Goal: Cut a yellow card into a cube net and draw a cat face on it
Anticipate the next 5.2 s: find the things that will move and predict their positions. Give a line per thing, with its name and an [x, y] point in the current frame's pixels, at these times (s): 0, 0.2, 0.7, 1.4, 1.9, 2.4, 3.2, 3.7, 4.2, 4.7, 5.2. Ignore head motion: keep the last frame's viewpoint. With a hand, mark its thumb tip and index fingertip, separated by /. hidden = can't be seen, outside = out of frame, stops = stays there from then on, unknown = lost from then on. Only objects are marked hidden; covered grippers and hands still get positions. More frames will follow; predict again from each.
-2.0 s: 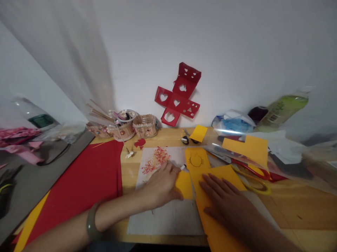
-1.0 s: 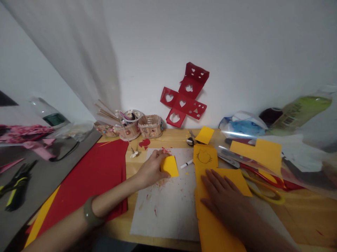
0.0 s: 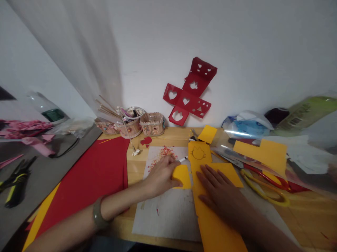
small yellow card square: [181, 176] [184, 176] [185, 176] [185, 182] [185, 182] [185, 182] [185, 182] [185, 182] [185, 182] [185, 182] [189, 187]
yellow cube net with cat face: [210, 195] [210, 195] [210, 195] [210, 195] [210, 195] [210, 195] [210, 195] [210, 195] [210, 195] [210, 195] [221, 194]
thin white tape roll: hidden hidden hidden [134, 112] [141, 88] [209, 153] [243, 154] [235, 162] [244, 164] [236, 204] [245, 204]
left hand: [181, 186]/[182, 165] [185, 185]/[186, 163] [188, 185]/[187, 163] [140, 118]/[139, 119] [127, 88]/[133, 89] [188, 146]/[192, 151] [211, 165]/[212, 166] [211, 170]/[216, 171] [206, 166]/[204, 164] [181, 170]/[192, 170] [189, 178]/[194, 172]
right hand: [200, 194]/[197, 174] [201, 196]/[197, 176] [201, 196]/[197, 177] [208, 191]/[203, 177] [213, 189]/[204, 181] [219, 163]/[205, 160] [234, 141]/[212, 134] [214, 158]/[203, 145] [210, 164]/[206, 157] [209, 189]/[203, 183] [217, 207]/[210, 188]

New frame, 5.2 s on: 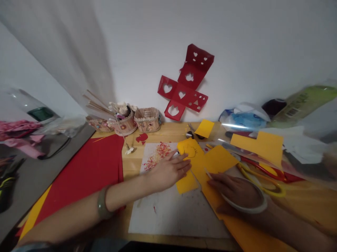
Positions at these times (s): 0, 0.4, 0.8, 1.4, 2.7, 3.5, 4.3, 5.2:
small yellow card square: [186, 183] [189, 181] [193, 180] stops
thin white tape roll: [242, 196] [225, 176] [224, 179] [225, 178] hidden [226, 177] [225, 176] [222, 170]
left hand: [186, 174]/[192, 167] [185, 180]/[191, 175] [185, 185]/[191, 179] stops
right hand: [215, 200]/[207, 182] [203, 187]/[193, 167] [198, 191]/[195, 170] [198, 190]/[194, 169] unknown

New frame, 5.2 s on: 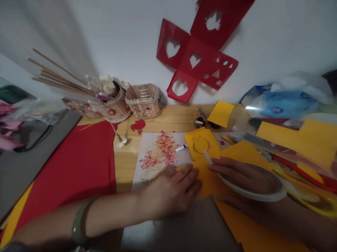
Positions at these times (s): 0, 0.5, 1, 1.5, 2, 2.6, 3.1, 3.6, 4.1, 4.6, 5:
thin white tape roll: [253, 183] [244, 159] [246, 171] [248, 178] [245, 179] [243, 181] [238, 178] [238, 178] [238, 179] [239, 177] [256, 199]
left hand: [193, 192]/[199, 182] [194, 191]/[199, 182] [194, 190]/[199, 181] [194, 190]/[200, 180] [195, 191]/[200, 180] [194, 188]/[200, 179] [194, 188]/[196, 178] [193, 186]/[198, 175] [193, 182]/[198, 172] [193, 171]/[197, 165] [192, 170]/[195, 165]
right hand: [220, 187]/[211, 167] [218, 168]/[216, 169] [217, 172]/[208, 169] [216, 178]/[201, 168] [218, 180]/[200, 169] [216, 179]/[201, 172] [213, 176]/[201, 170] [213, 174]/[201, 171] [213, 177]/[202, 173] [211, 180]/[201, 171] [225, 189]/[213, 187]

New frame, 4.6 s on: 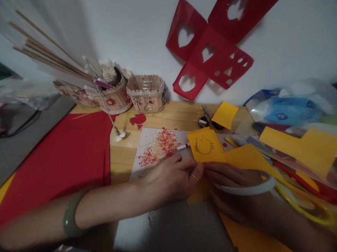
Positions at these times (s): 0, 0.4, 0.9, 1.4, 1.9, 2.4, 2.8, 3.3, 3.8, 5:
thin white tape roll: [245, 182] [262, 205] [266, 222] [264, 221] [263, 221] [261, 221] [259, 220] [256, 210] [246, 199] [257, 204]
left hand: [196, 172]/[198, 165] [194, 171]/[197, 166] [193, 176]/[201, 167] [195, 178]/[201, 171] [195, 180]/[200, 173] [196, 188]/[204, 183] [194, 192]/[212, 189] [195, 191]/[210, 190] [190, 178]/[200, 172] [191, 188]/[208, 186]
right hand: [214, 182]/[204, 173] [229, 194]/[216, 190] [234, 204]/[217, 201] [232, 206]/[215, 201] [229, 207]/[214, 203] [226, 206]/[215, 205] [225, 209]/[217, 207] [231, 210]/[220, 203] [230, 220]/[216, 203] outside/[251, 246]

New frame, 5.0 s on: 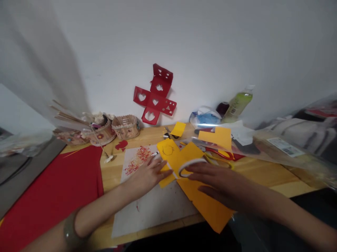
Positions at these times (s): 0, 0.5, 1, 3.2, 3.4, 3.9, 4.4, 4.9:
thin white tape roll: [193, 168] [177, 164] [176, 164] [177, 162] stops
yellow-handled scissors: [217, 158] [211, 157] [210, 157] [205, 177] [204, 177] [203, 178] stops
left hand: [163, 176]/[173, 172] [158, 161]/[164, 161] [166, 158]/[167, 159] [165, 157]/[165, 156] stops
right hand: [198, 190]/[185, 182] [214, 154]/[218, 150] [213, 156]/[213, 153] [206, 173]/[202, 171] [205, 176]/[202, 172] stops

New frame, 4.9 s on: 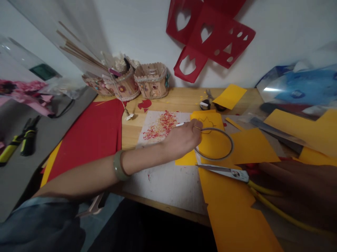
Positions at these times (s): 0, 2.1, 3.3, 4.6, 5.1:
small yellow card square: [186, 158] [186, 158] [186, 158] [189, 150] [221, 194]
yellow cube net with cat face: [222, 175] [222, 175] [222, 175] [223, 173] outside
thin white tape roll: [214, 144] [169, 121] [165, 121] stops
yellow-handled scissors: [253, 184] [303, 164] stops
left hand: [196, 133]/[197, 132] [159, 111]/[160, 110] [192, 166]/[200, 165] [194, 164]/[197, 164] [229, 168]/[268, 143]

